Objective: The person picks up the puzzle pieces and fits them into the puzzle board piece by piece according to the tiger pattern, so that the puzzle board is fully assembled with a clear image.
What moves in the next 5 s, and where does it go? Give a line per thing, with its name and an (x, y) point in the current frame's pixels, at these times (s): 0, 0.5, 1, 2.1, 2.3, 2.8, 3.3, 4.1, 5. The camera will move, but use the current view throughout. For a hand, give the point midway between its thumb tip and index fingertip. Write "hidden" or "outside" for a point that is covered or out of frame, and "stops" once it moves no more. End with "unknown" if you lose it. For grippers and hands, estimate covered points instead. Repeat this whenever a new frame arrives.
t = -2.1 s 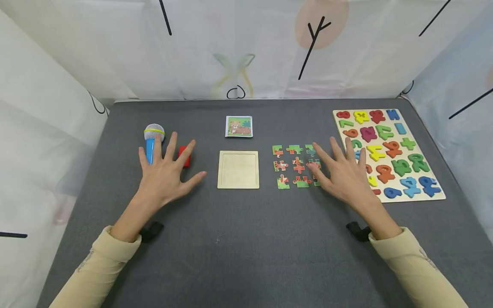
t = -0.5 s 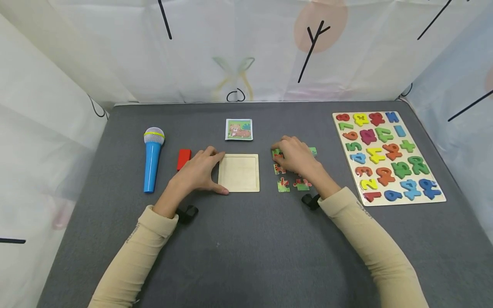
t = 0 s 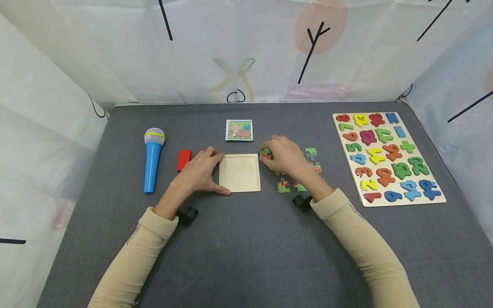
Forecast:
green and orange corner puzzle piece: (266, 152) (240, 157) (227, 161) stops
right hand: (259, 155) (232, 161) (221, 163) (227, 163) (227, 163) (249, 152) (279, 151) (287, 155) (288, 156)

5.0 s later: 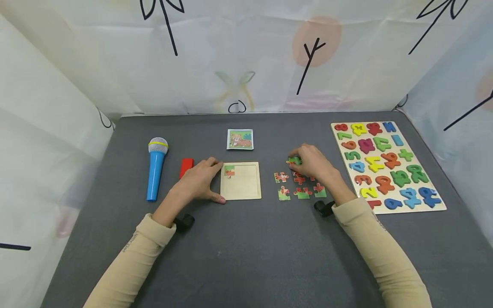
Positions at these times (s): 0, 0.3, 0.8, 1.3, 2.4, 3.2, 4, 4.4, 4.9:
green edge puzzle piece: (295, 160) (294, 160) (285, 159) (266, 159) (239, 169) stops
right hand: (288, 163) (289, 163) (278, 161) (258, 161) (233, 171) (233, 171) (232, 172) (249, 161) (282, 155)

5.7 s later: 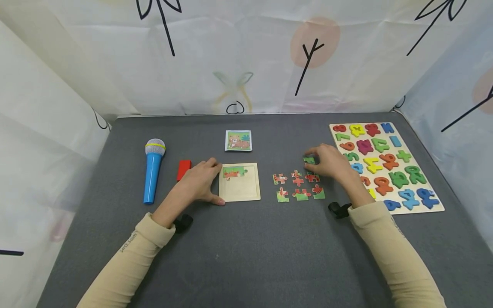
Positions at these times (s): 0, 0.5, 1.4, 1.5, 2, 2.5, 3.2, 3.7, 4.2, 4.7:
green tree corner puzzle piece: (309, 161) (310, 160) (309, 161) (308, 161) (291, 159) (271, 164) (251, 170) stops
right hand: (304, 162) (303, 162) (301, 161) (301, 161) (283, 161) (264, 166) (244, 173) stops

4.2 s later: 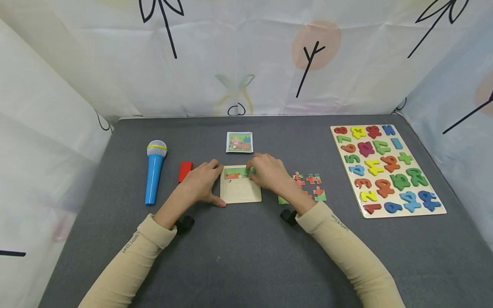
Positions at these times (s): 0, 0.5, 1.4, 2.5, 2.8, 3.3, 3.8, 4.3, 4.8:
tiger face puzzle piece: hidden hidden hidden (281, 180) (281, 180) (280, 180) (274, 179) (252, 178) (232, 179)
right hand: (246, 174) (245, 174) (253, 171) (274, 183) (274, 184) (274, 183) (267, 182) (245, 183) (226, 186)

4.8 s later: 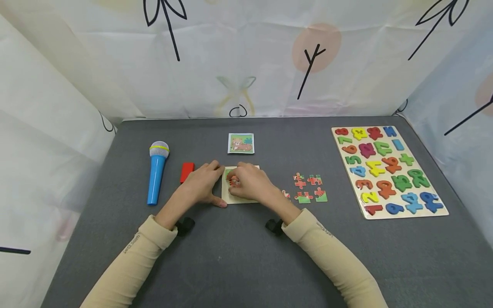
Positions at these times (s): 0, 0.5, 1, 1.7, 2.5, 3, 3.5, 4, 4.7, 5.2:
right hand: (228, 186) (224, 184) (233, 185) (232, 186) (233, 185) (254, 177) (279, 179) (293, 182) stops

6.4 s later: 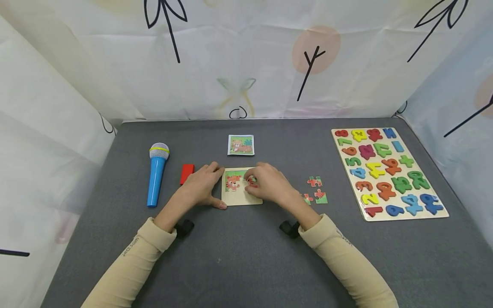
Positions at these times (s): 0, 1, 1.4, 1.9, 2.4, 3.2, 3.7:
orange cross-shaped puzzle piece: (252, 181) (241, 183) stops
right hand: (244, 186) (234, 187) (237, 187) (238, 187) (239, 188) (266, 177) (296, 175)

